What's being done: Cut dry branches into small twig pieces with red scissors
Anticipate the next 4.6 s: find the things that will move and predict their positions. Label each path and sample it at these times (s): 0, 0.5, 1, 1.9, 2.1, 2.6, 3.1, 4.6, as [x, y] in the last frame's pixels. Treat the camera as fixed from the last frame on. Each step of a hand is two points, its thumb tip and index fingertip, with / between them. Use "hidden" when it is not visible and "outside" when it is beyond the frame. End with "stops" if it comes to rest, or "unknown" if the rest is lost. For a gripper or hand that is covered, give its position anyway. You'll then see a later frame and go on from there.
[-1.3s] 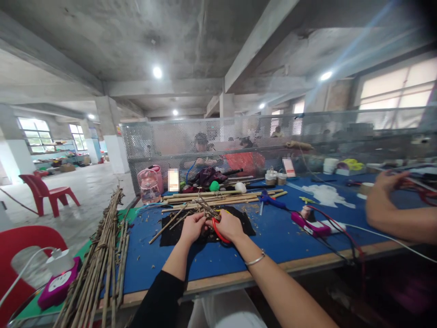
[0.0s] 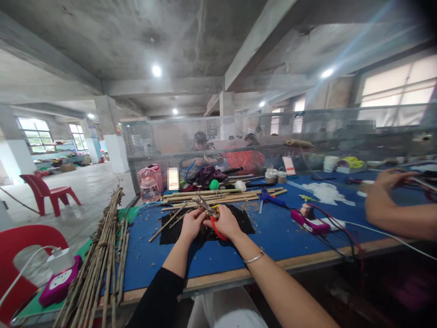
right hand: [207, 221]/[216, 212] [206, 220]/[215, 214] [207, 220]/[215, 219] [208, 221]/[217, 219] [208, 221]/[217, 221] [207, 222]/[215, 215] stops

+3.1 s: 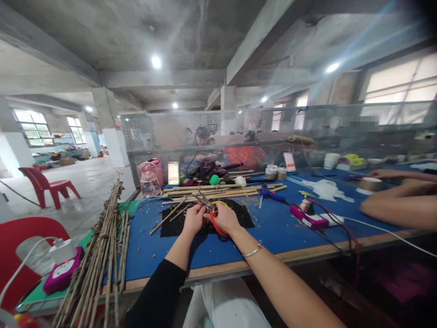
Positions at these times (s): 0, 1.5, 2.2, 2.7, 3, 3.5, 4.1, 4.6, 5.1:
red and yellow-handled scissors: [212, 210] [212, 210] [210, 210] [210, 211] [211, 211] [212, 211] [212, 213] [214, 211] [225, 205]
left hand: [207, 207]/[210, 207] [206, 205]/[205, 203] [206, 205]/[205, 205] [206, 206]/[205, 204] [206, 209]/[206, 207] [205, 209]/[205, 207] [201, 209]/[203, 209] [199, 205]/[198, 203] [200, 202]/[200, 202]
right hand: [206, 214]/[215, 211] [207, 216]/[216, 209] [205, 215]/[215, 212] [207, 215]/[214, 214] [206, 216]/[216, 211] [207, 216]/[216, 214] [207, 217]/[216, 217] [209, 214]/[217, 213] [220, 201]/[225, 209]

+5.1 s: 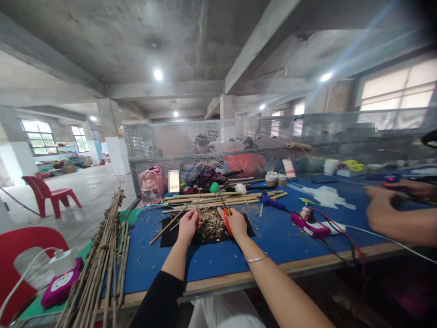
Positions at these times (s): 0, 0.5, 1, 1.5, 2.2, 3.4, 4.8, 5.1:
red and yellow-handled scissors: [225, 213] [217, 214] [211, 218] stops
left hand: [200, 211]/[200, 211] [201, 212]/[200, 210] [206, 215]/[206, 214] [207, 215]/[207, 211] [208, 216]/[208, 215] [208, 220]/[207, 219] [208, 216]/[209, 213] [208, 217]/[209, 213]
right hand: [220, 209]/[225, 217] [215, 217]/[220, 214] [206, 227]/[212, 214] [206, 226]/[213, 212] [206, 226]/[215, 217] stops

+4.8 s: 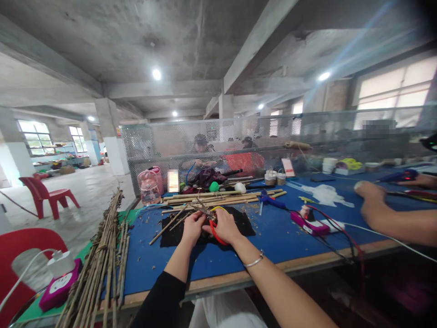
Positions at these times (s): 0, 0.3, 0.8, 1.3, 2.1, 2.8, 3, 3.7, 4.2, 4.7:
left hand: [208, 215]/[209, 212] [208, 216]/[209, 212] [207, 214]/[208, 209] [202, 212]/[203, 211] [209, 216]/[211, 214] [206, 217]/[208, 217] [206, 220]/[209, 220] [199, 214]/[200, 212] [203, 213]/[203, 210] [207, 215]/[207, 212]
right hand: [206, 226]/[214, 215] [206, 225]/[215, 216] [205, 224]/[215, 219] [207, 224]/[217, 217] [206, 224]/[215, 217] [207, 225]/[216, 221] [206, 226]/[216, 218] [210, 217]/[219, 218] [207, 225]/[214, 215] [205, 225]/[213, 218]

